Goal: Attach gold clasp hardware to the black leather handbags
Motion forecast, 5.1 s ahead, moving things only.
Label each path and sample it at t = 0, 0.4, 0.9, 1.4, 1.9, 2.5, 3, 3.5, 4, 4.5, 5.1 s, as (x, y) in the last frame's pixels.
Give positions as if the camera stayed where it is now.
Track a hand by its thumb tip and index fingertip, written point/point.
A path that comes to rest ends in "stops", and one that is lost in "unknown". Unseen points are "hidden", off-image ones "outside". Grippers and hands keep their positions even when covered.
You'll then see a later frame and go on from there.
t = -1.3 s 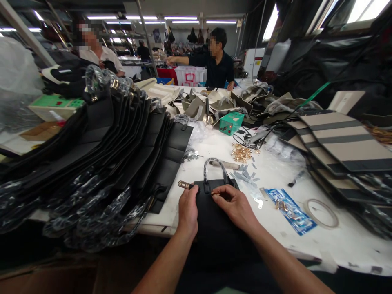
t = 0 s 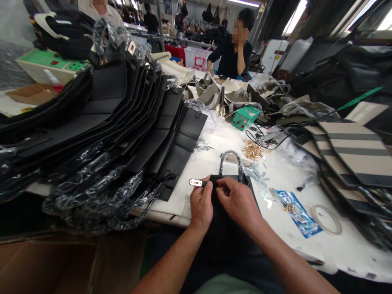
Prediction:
left hand: (211, 182)/(212, 175) (209, 181)/(211, 175) (210, 181)/(211, 175) (215, 181)/(215, 176) (217, 181)/(216, 176) (214, 182)/(214, 177) (214, 181)/(214, 176) (215, 181)/(211, 172) (221, 190)/(220, 186) (220, 188)/(220, 188) (215, 182)/(215, 177)
right hand: (221, 187)/(216, 183) (223, 189)/(220, 184) (221, 188)/(217, 184) (224, 187)/(225, 185) (225, 189)/(223, 185) (222, 189)/(219, 187) (222, 184)/(221, 182) (222, 185)/(219, 180) (224, 183)/(220, 177) (224, 184)/(221, 181) (224, 188)/(223, 185)

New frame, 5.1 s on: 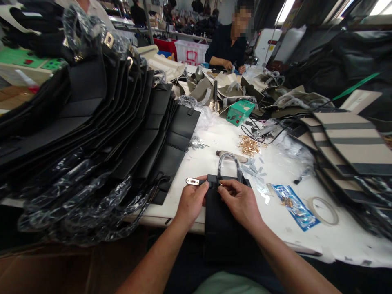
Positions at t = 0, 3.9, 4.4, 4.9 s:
black leather handbag with wrapped handle: (226, 216) hidden (222, 186) (226, 193)
small gold clasp piece: (220, 185) hidden hidden (211, 187)

